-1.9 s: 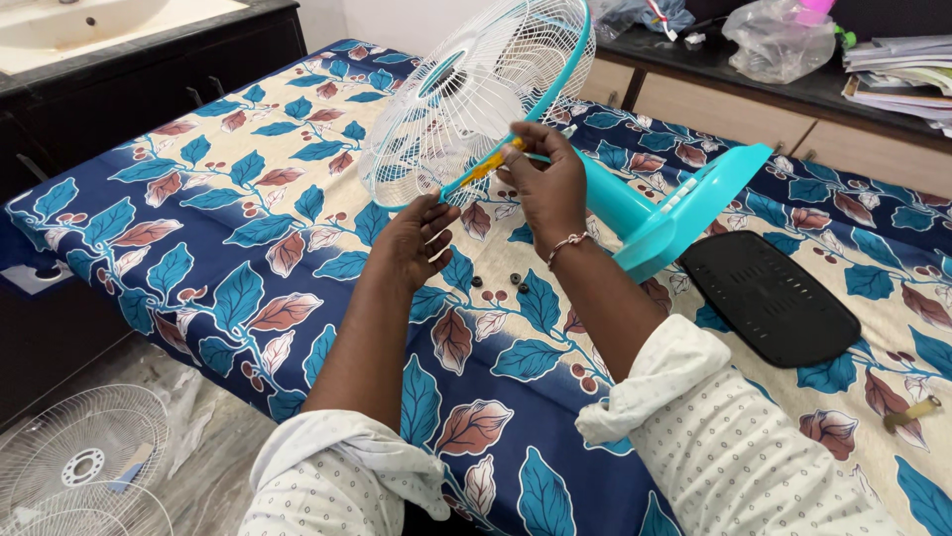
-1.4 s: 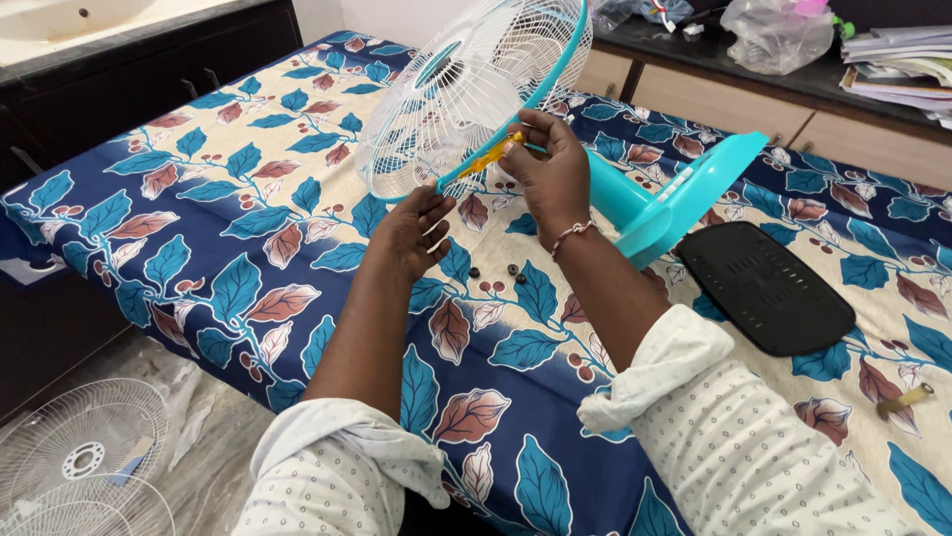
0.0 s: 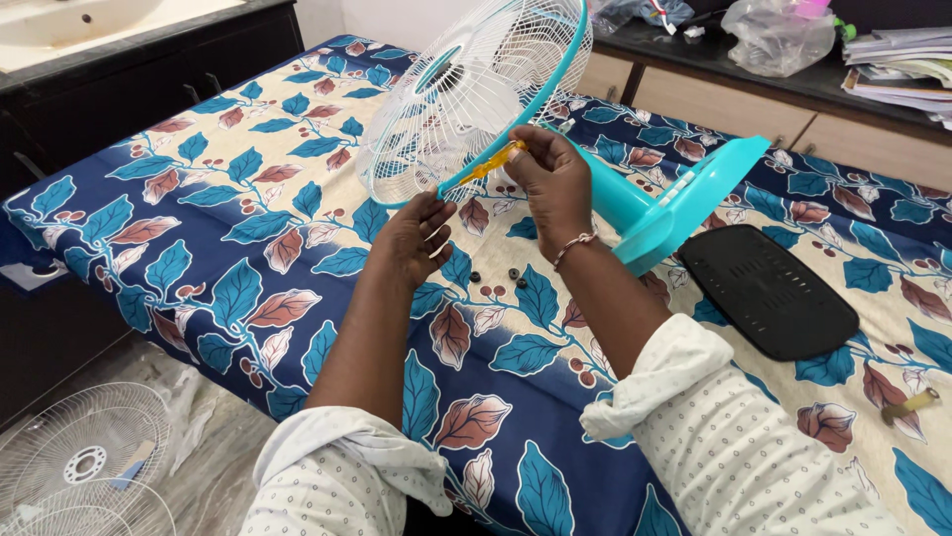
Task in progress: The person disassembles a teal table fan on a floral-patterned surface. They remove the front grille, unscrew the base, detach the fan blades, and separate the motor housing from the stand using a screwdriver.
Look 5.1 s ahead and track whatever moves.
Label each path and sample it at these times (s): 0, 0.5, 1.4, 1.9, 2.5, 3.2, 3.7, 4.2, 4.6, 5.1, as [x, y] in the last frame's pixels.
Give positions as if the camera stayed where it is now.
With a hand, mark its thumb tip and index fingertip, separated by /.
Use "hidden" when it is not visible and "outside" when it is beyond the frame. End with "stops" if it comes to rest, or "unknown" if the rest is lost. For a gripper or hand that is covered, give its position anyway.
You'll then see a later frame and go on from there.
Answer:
yellow screwdriver: [491, 161] [484, 166] [487, 163] [489, 158] [488, 157] [504, 212] [502, 198] [516, 196] [516, 156] [509, 152]
teal grille ring: [479, 98] [479, 101] [481, 100] [482, 99] [478, 100] [483, 93] [476, 92] [474, 87] [457, 101] [449, 97]
left hand: [433, 191]/[441, 204] [432, 191]/[440, 204] [435, 191]/[442, 206] [433, 190]/[440, 205] [417, 185]/[432, 206] [442, 191]/[430, 182] [473, 162]/[463, 156] [468, 158]/[460, 137] [472, 167]/[461, 157] [447, 151]/[436, 137]
right hand: [508, 152]/[516, 133] [508, 146]/[512, 135] [501, 148]/[512, 134] [504, 147]/[512, 124] [512, 146]/[515, 125] [498, 182]/[487, 177] [493, 158]/[491, 159] [494, 144]/[494, 147] [486, 145]/[493, 145] [484, 148]/[486, 143]

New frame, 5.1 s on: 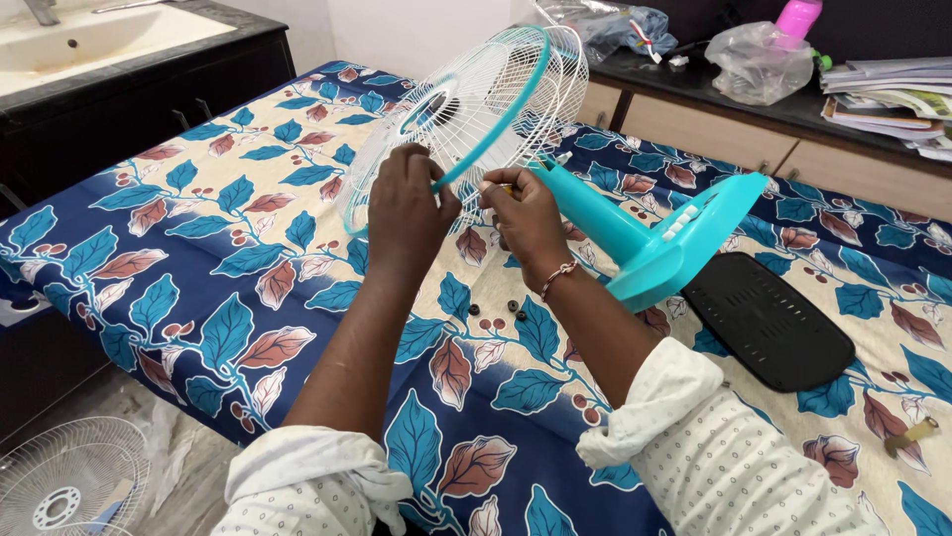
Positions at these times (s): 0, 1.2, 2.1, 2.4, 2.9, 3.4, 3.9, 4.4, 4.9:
yellow screwdriver: [509, 191] [405, 200] [461, 277] [487, 282] [496, 303] stops
teal grille ring: [446, 134] [217, 179] [219, 227] stops
white front fan grille: [434, 119] [434, 119] [434, 119] [434, 119] [434, 119] [440, 114] [441, 117] [425, 100] [297, 59]
teal table fan body: [601, 222] [601, 222] [601, 222] [601, 222] [601, 222] [618, 223] [620, 224] [618, 229] [601, 224]
left hand: [444, 188]/[434, 175] [216, 244]/[204, 249] [353, 251]/[347, 263] [401, 273]/[399, 280] [418, 247]/[410, 238] [515, 186]/[485, 122] [495, 210]/[487, 109] [439, 131]/[431, 63] [321, 115]/[251, 60]
right hand: [483, 185]/[485, 180] [397, 211]/[389, 182] [459, 288]/[446, 271] [490, 290]/[475, 269] [477, 221]/[472, 219] [528, 165]/[556, 148] [525, 168]/[580, 147] [518, 171]/[560, 129] [350, 197]/[356, 125]

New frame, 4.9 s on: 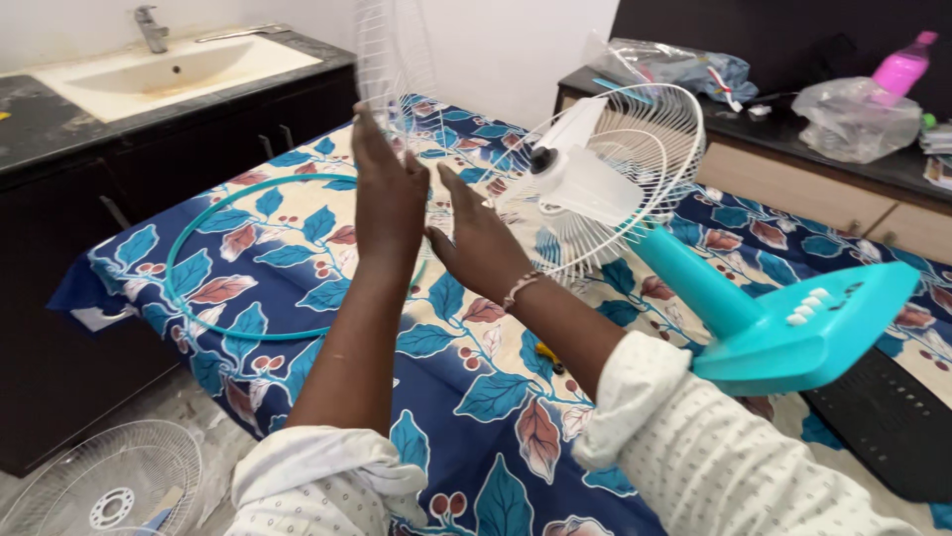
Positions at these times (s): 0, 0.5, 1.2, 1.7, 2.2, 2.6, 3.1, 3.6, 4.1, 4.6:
white front fan grille: [391, 97] [319, 193] [325, 227] stops
teal table fan body: [699, 286] [699, 286] [699, 286] [699, 286] [696, 252] [706, 219] [708, 244] [717, 239] [712, 231] [723, 235]
left hand: [410, 152]/[353, 99] [286, 238]/[226, 231] [292, 293]/[241, 301] [508, 304]/[504, 266] [503, 294]/[506, 282] [508, 294]/[509, 277] [508, 310]/[516, 300] [556, 336]/[565, 320] [580, 341]/[587, 317] [594, 328]/[581, 320]
right hand: [429, 234]/[443, 164] [384, 282]/[371, 268] [423, 291]/[412, 277] [634, 279]/[621, 289] [710, 240]/[684, 251] [719, 212]/[698, 216] [717, 241]/[688, 240] [753, 239]/[717, 244] [704, 225]/[720, 207] [604, 194]/[613, 150]

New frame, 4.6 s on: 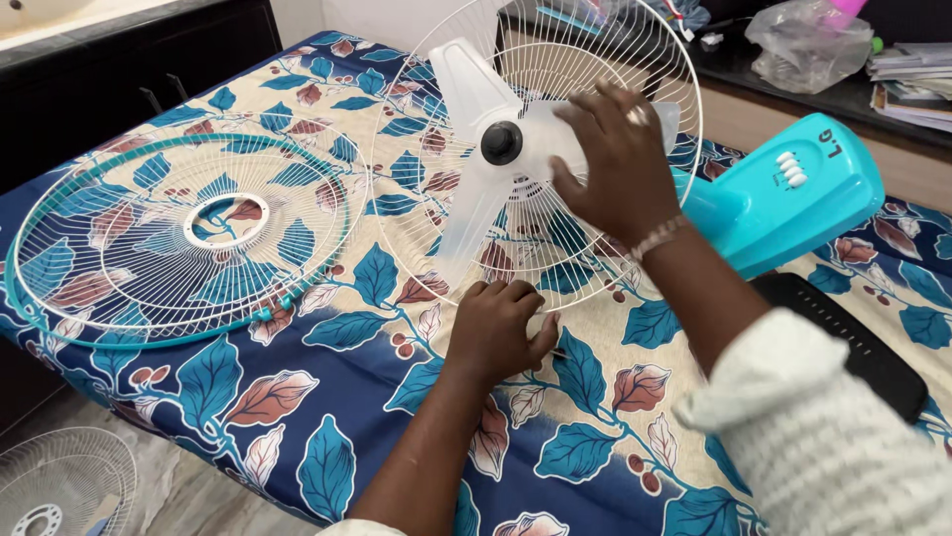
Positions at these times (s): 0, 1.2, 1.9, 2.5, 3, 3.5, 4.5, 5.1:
left hand: [552, 321]/[537, 312] [503, 148]/[481, 133] [510, 165]/[474, 134] [497, 183]/[471, 131] [495, 185]/[462, 135] [499, 186]/[475, 133] [499, 187]/[474, 144] [493, 194]/[459, 143]
right hand: [554, 164]/[562, 109] [510, 196]/[493, 120] stops

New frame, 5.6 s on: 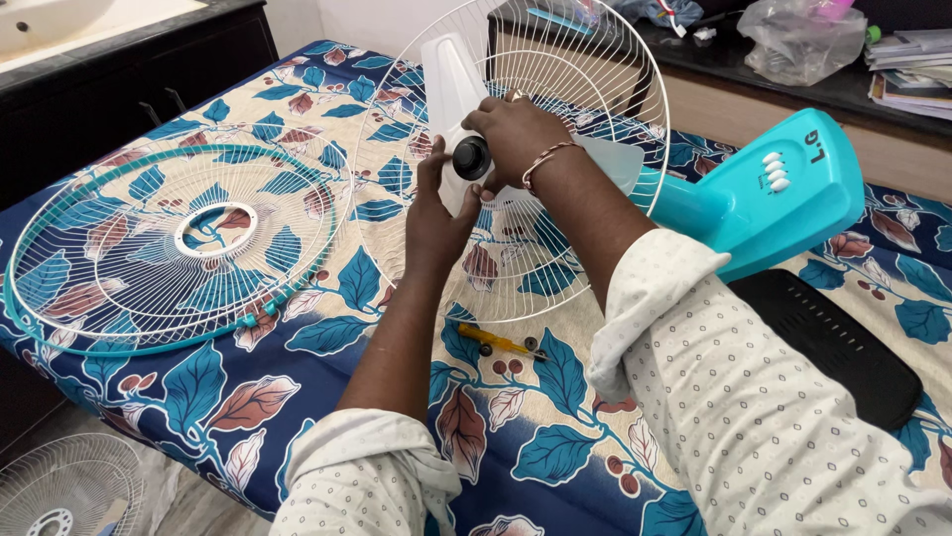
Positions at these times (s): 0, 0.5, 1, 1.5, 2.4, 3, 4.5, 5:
left hand: [478, 186]/[450, 151] [477, 188]/[451, 139] [479, 189]/[458, 164] [478, 188]/[448, 142] [487, 163]/[455, 156] [473, 165]/[440, 123] [471, 165]/[434, 131] [469, 172]/[439, 135]

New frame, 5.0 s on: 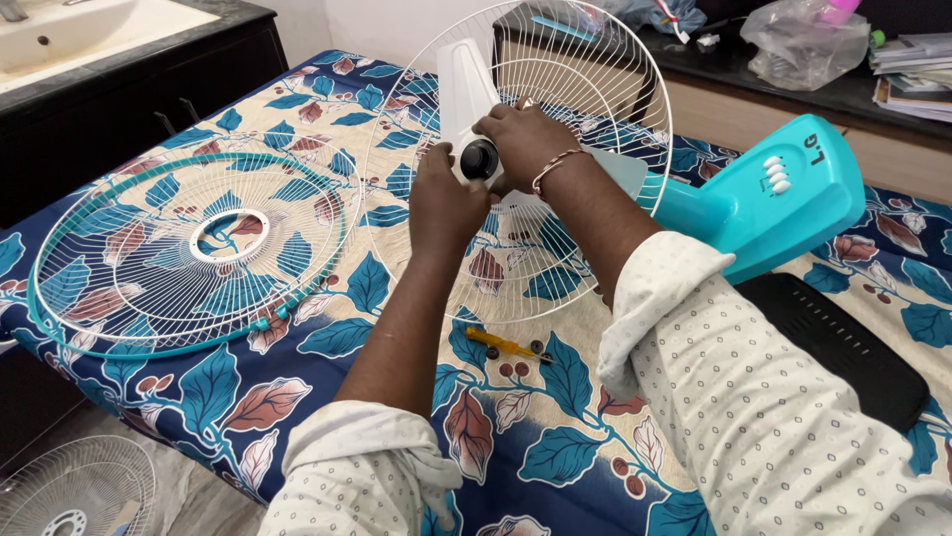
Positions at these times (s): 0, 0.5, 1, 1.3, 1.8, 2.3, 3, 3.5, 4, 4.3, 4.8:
black blade cap: [479, 159] [478, 159] [477, 158] [477, 158] [476, 154] [410, 215] [371, 285] stops
left hand: [474, 180]/[445, 144] [486, 167]/[440, 144] [488, 169]/[440, 150] [488, 170]/[440, 148] [485, 170]/[460, 150] [423, 227]/[397, 211] [380, 286]/[357, 265] [460, 131]/[435, 131] [488, 145]/[442, 132] [484, 151]/[466, 147] [481, 157]/[473, 150]
right hand: [498, 203]/[480, 130] [495, 207]/[480, 130] [495, 205]/[480, 127] [495, 203]/[481, 127] [492, 203]/[480, 127] [493, 205]/[481, 124] [496, 207]/[485, 124] [501, 201]/[488, 122] [503, 202]/[491, 121] [500, 203]/[491, 118] [487, 155]/[491, 120]

